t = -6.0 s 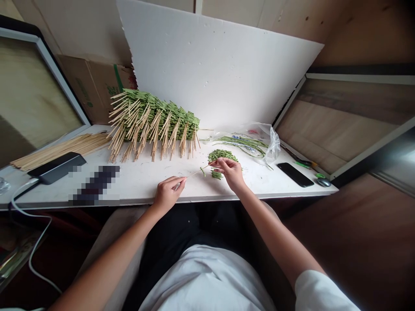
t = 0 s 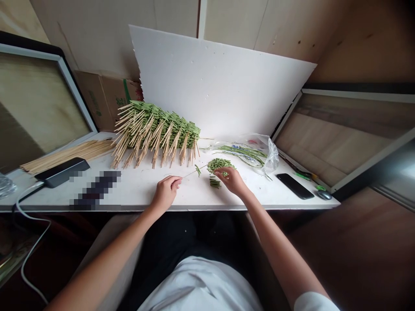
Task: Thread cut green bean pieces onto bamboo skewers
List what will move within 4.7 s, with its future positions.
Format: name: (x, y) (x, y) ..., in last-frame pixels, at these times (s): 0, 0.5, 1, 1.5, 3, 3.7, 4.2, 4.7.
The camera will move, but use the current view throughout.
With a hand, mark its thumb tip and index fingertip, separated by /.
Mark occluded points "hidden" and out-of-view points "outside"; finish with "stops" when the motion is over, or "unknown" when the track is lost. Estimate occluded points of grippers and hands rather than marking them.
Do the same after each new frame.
cut green bean piece: hidden hidden (216, 171) (214, 172) (209, 173) (201, 177) (198, 170) (199, 171)
right hand: (214, 174)/(212, 173) (215, 180)/(214, 182) (219, 168)/(216, 169) (219, 168)/(216, 168) (216, 169)/(213, 170) (203, 174)/(202, 177) (211, 177)/(212, 177) (214, 177)/(211, 177)

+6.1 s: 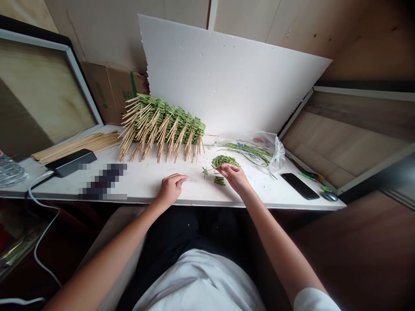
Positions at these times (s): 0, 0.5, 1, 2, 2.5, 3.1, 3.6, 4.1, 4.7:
cut green bean piece: (219, 168) (218, 168) (208, 171) (207, 167) (207, 168) (207, 168) (208, 169) (207, 170) hidden
cut green bean piece: hidden hidden hidden hidden (220, 164) (218, 166) (218, 165) (218, 167) (210, 170)
right hand: (223, 166)/(222, 166) (223, 165)/(221, 165) (210, 170)/(210, 171) (218, 171)/(216, 173) (226, 162)/(224, 161) (225, 163)/(220, 164) (224, 162)/(221, 163) (223, 163)/(220, 164) (213, 167)/(211, 168)

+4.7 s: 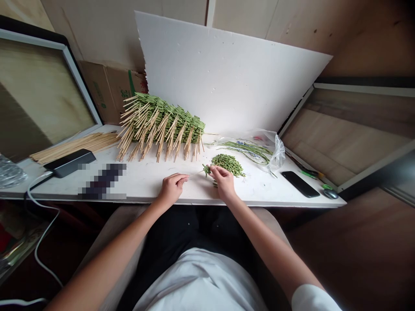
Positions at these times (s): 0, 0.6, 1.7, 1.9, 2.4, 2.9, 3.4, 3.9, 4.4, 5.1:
right hand: (213, 166)/(211, 166) (217, 174)/(215, 173) (225, 163)/(221, 163) (224, 162)/(220, 163) (223, 163)/(221, 164) (224, 163)/(221, 164) (222, 165)/(220, 166) (224, 164)/(223, 160) (229, 160)/(228, 162) (228, 161)/(226, 163)

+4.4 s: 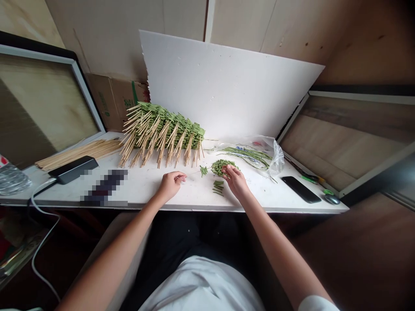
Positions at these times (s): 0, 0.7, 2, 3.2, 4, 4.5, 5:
cut green bean piece: (224, 170) (223, 171) (223, 170) (217, 171) (215, 172) (214, 169) (210, 167)
right hand: (228, 166)/(228, 167) (227, 166)/(225, 169) (225, 168)/(224, 165) (224, 169)/(222, 169) (221, 169)/(220, 169) (217, 169)/(214, 169) (216, 183)/(220, 183)

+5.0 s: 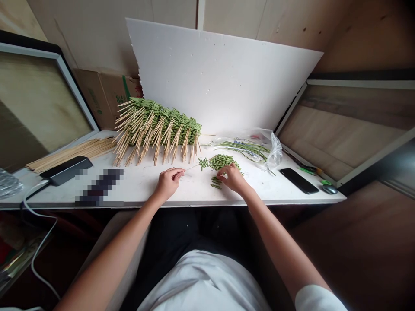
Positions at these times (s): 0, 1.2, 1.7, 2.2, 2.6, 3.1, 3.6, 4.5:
cut green bean piece: hidden (217, 164) (218, 162) (216, 164) (216, 165) (217, 164) (214, 165) (208, 161)
right hand: (214, 178)/(218, 177) (222, 161)/(220, 163) (223, 161)/(221, 160) (223, 160)/(220, 161) (222, 161)/(219, 162) (223, 161)/(221, 161) (221, 161)/(218, 162) (213, 169)/(213, 168)

